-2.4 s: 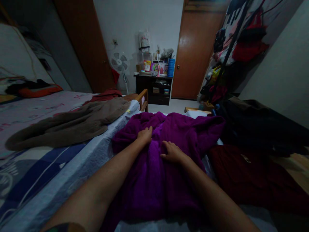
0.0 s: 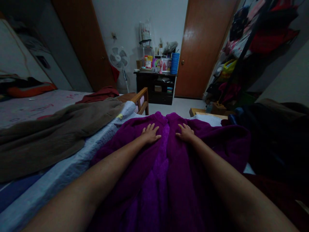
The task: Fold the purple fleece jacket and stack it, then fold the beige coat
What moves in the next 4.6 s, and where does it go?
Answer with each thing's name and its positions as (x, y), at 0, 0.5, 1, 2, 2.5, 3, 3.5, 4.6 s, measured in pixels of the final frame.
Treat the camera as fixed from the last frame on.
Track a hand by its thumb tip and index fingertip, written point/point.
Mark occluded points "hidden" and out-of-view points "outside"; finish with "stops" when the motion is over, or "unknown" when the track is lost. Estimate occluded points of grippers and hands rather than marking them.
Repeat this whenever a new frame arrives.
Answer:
purple fleece jacket: (167, 173) (163, 171) (162, 182) (164, 195) (165, 192) (167, 191) (166, 192) (165, 190)
left hand: (160, 136)/(158, 127) (160, 148)/(161, 141) (142, 206)/(151, 182) outside/(146, 204) outside outside outside outside
right hand: (176, 134)/(178, 125) (172, 146)/(172, 141) (167, 197)/(166, 180) (184, 216)/(180, 204) (190, 215)/(186, 213) (201, 210)/(195, 203) (189, 216)/(188, 196) (169, 218)/(168, 221)

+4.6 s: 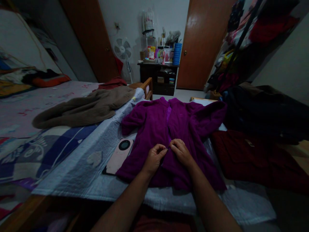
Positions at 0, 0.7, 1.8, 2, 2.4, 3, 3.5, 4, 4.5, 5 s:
left hand: (168, 150)/(166, 151) (167, 150)/(166, 150) (165, 150)/(167, 152) (167, 152)/(166, 151) (162, 148)/(162, 147) (172, 152)/(167, 156) (172, 148)/(169, 152) stops
right hand: (171, 145)/(170, 148) (169, 149)/(169, 151) (170, 152)/(170, 152) (170, 155)/(168, 152) (167, 154)/(166, 155) (171, 155)/(171, 156) (172, 155)/(172, 157) (173, 153)/(173, 155) (175, 149)/(174, 149) (175, 150)/(173, 151)

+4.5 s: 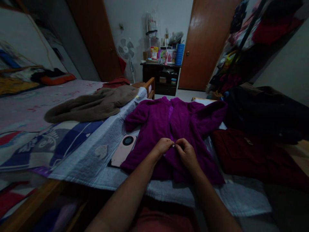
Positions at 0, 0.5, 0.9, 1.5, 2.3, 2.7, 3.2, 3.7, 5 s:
left hand: (174, 143)/(171, 147) (174, 144)/(171, 147) (174, 144)/(171, 146) (173, 144)/(171, 147) (173, 146)/(172, 149) (173, 146)/(171, 149) (174, 142)/(172, 147) (175, 152)/(173, 149) (170, 149)/(168, 147)
right hand: (176, 145)/(175, 145) (176, 145)/(174, 146) (176, 145)/(175, 146) (178, 149)/(178, 148) (175, 150)/(174, 151) (174, 151)/(172, 154) (176, 147)/(176, 151) (176, 142)/(175, 143) (171, 149)/(171, 150)

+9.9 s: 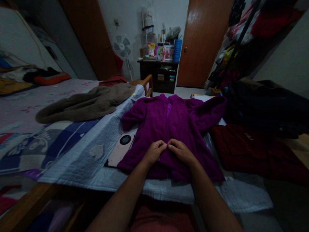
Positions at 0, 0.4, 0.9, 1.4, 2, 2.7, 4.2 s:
left hand: (168, 145)/(167, 149) (168, 149)/(166, 152) (169, 150)/(165, 152) (167, 144)/(163, 150) (169, 143)/(168, 138) (171, 146)/(173, 144) (170, 147)/(170, 147)
right hand: (168, 146)/(168, 148) (168, 147)/(168, 149) (168, 148)/(168, 149) (170, 146)/(171, 145) (176, 149)/(171, 144) (174, 144)/(173, 145) (173, 147)/(172, 148)

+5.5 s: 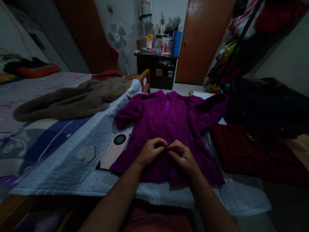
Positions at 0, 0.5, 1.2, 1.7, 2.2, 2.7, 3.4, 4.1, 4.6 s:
left hand: (166, 149)/(167, 146) (166, 146)/(164, 147) (162, 154)/(161, 152) (162, 149)/(161, 152) (163, 152)/(160, 154) (163, 151)/(158, 156) (163, 153)/(160, 157) (163, 151)/(163, 154) (163, 151)/(162, 153)
right hand: (169, 152)/(168, 150) (167, 157)/(165, 151) (169, 147)/(171, 140) (166, 149)/(169, 147) (168, 148)/(169, 149) (169, 147)/(169, 149) (167, 146)/(167, 145) (165, 149)/(160, 146) (165, 149)/(162, 149)

